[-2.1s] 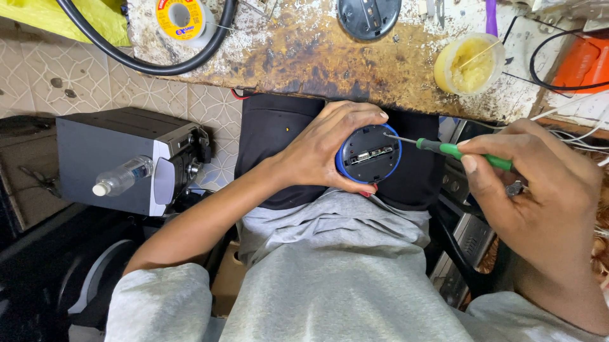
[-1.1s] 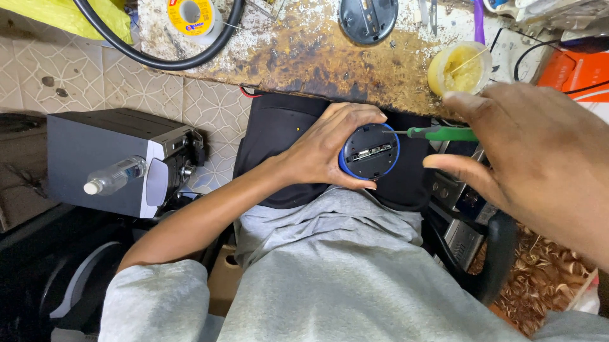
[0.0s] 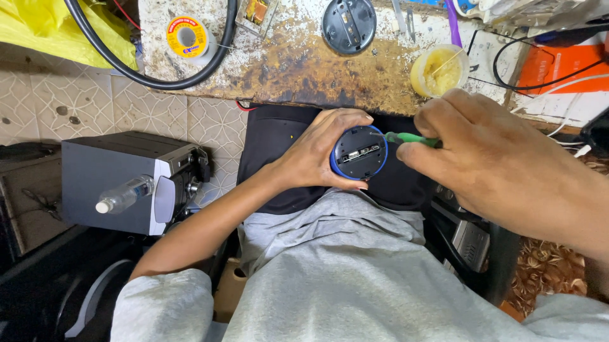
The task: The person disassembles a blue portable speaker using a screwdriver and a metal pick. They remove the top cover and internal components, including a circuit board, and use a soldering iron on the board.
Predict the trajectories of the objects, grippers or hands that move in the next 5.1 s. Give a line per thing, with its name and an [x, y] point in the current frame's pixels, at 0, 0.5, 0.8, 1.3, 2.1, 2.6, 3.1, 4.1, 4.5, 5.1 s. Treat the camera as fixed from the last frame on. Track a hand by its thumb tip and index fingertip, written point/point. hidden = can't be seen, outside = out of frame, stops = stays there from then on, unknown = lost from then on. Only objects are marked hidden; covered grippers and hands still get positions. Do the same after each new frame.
blue portable speaker: [360, 154] [359, 154] [359, 154] [358, 154] [343, 146] [347, 153] [355, 162] [363, 150] [364, 151] [352, 152]
green-handled screwdriver: [411, 140] [404, 135] [409, 140] [402, 141] [398, 139] [402, 137] [415, 107] [437, 59] [400, 25] [408, 31]
black smartphone: [599, 131] [599, 131] [599, 131] [599, 131] [599, 131] [599, 131] [599, 131] [599, 131] [599, 131] outside
left hand: [367, 189]/[369, 123] [366, 189]/[368, 123] [366, 189]/[368, 122] [366, 190]/[369, 122] [379, 136]/[382, 133] [381, 143]/[383, 128] [395, 148]/[389, 125] [388, 130]/[376, 128] [389, 128]/[373, 127] [315, 68]/[300, 73]
right hand: [454, 159]/[420, 150] [408, 157]/[421, 137] [418, 158]/[419, 141] [419, 160]/[419, 136] [411, 143]/[421, 139] [417, 148]/[427, 145] [417, 148]/[429, 132] [443, 91]/[448, 73] [404, 62]/[402, 33] outside

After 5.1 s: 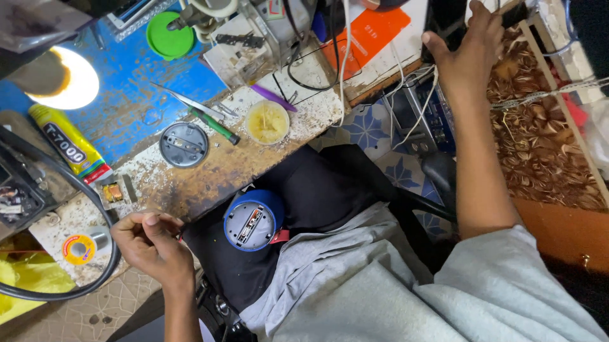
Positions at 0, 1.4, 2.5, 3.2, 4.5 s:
white charging cable: [422, 112] [422, 112] [422, 112] [422, 112] [443, 102]
black smartphone: [447, 21] [436, 18] [438, 14] [436, 13] [445, 21]
right hand: [426, 32]/[463, 8] [436, 12]/outside [419, 25]/outside [435, 19]/outside [445, 70]/[438, 73]

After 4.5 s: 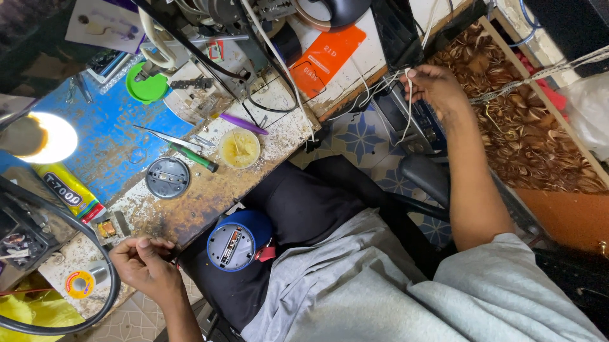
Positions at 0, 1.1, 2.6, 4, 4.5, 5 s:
white charging cable: [410, 105] [419, 99] [424, 96] [416, 68] stops
left hand: [138, 238]/[142, 243] [138, 238]/[141, 243] [139, 238]/[142, 243] [138, 240]/[142, 244] [140, 227]/[142, 233] [150, 216]/[151, 217]
right hand: [408, 74]/[402, 78] [411, 63]/[407, 74] [416, 58]/[414, 72] [412, 65]/[417, 68] stops

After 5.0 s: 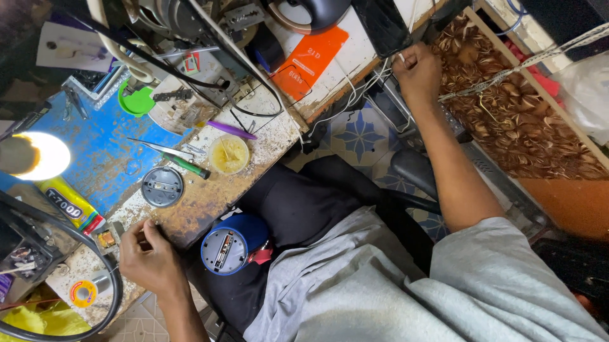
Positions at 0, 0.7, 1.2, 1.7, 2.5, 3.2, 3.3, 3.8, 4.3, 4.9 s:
blue portable speaker: [231, 246] [231, 246] [231, 246] [231, 246] [231, 246] [231, 246] [260, 226] [277, 217] [289, 214] [289, 214]
green-handled screwdriver: [184, 163] [184, 163] [184, 163] [184, 163] [184, 163] [184, 163] [184, 163] [184, 163] [173, 157] [218, 202]
white charging cable: [402, 61] [382, 69] [382, 66] [383, 66] [392, 60] [378, 65] [370, 116] stops
black smartphone: [383, 25] [385, 3] [375, 41] [381, 42] [381, 27] stops
left hand: [145, 224]/[145, 225] [394, 35]/[402, 30] outside outside [405, 93]/[417, 60] [242, 255]/[244, 236] [211, 267]/[209, 251] [215, 279]/[175, 252] [229, 282]/[181, 246] [229, 279]/[182, 245]
right hand: [397, 60]/[400, 61] [396, 56]/[406, 53] [399, 60]/[403, 56] [402, 61]/[406, 55] [403, 51]/[408, 51] [352, 90]/[357, 90] [314, 128]/[319, 128] [206, 209]/[204, 207] [181, 175]/[159, 162] [199, 211]/[204, 202]

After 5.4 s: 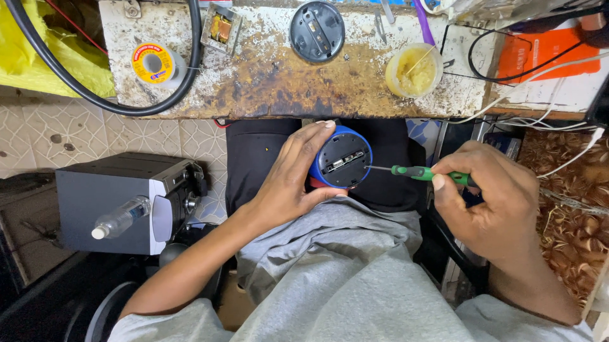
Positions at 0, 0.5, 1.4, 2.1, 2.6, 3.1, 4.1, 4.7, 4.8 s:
blue portable speaker: [343, 159] [342, 158] [344, 160] [344, 160] [344, 160] [354, 156] [339, 152] [318, 146] [315, 145]
green-handled screwdriver: [426, 174] [427, 177] [395, 185] [406, 188] [401, 192] [400, 185] [397, 182] [412, 192] [426, 197]
left hand: [345, 195]/[332, 127] [345, 195]/[332, 128] [350, 196]/[338, 130] [347, 195]/[335, 129] [347, 197]/[335, 129] [365, 183]/[375, 158] [364, 172]/[371, 168] [370, 169]/[368, 169] [365, 167]/[365, 163]
right hand: [440, 171]/[439, 172] [440, 174]/[438, 175] [391, 214]/[408, 186] [400, 213]/[417, 185] [410, 212]/[409, 197] [394, 207]/[410, 187] [408, 207]/[409, 191] [429, 209]/[426, 199] [450, 217]/[448, 208]

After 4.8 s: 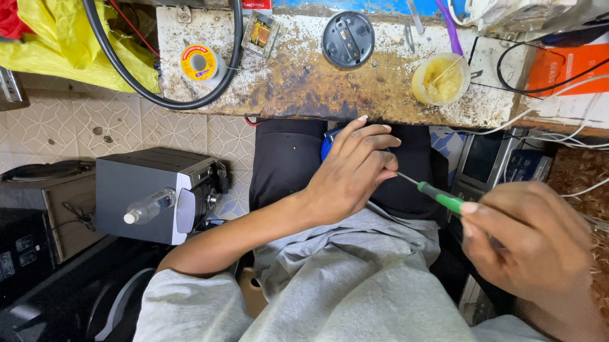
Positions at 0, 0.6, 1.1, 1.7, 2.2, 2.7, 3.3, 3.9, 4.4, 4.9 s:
blue portable speaker: [341, 144] [356, 165] [360, 163] [363, 164] [363, 164] [364, 166] [364, 164] [368, 163] stops
green-handled screwdriver: [447, 200] [452, 212] [436, 206] [402, 196] [396, 198] [384, 213] [394, 202] [384, 208] [403, 202] [396, 208]
left hand: [388, 167]/[388, 164] [305, 81]/[304, 75] [343, 194]/[335, 143] [370, 199]/[357, 135] [370, 199]/[358, 136] [371, 199]/[360, 138] [370, 199]/[358, 138] [368, 198]/[362, 137] [369, 196]/[360, 135] [368, 194]/[358, 133]
right hand: [470, 220]/[469, 210] [482, 231]/[481, 219] [463, 212]/[467, 194] [419, 203]/[415, 185] [415, 205]/[407, 192] [396, 228]/[383, 217] [387, 223]/[408, 209] [388, 221]/[384, 212] [388, 224]/[398, 209] [386, 220]/[391, 202]

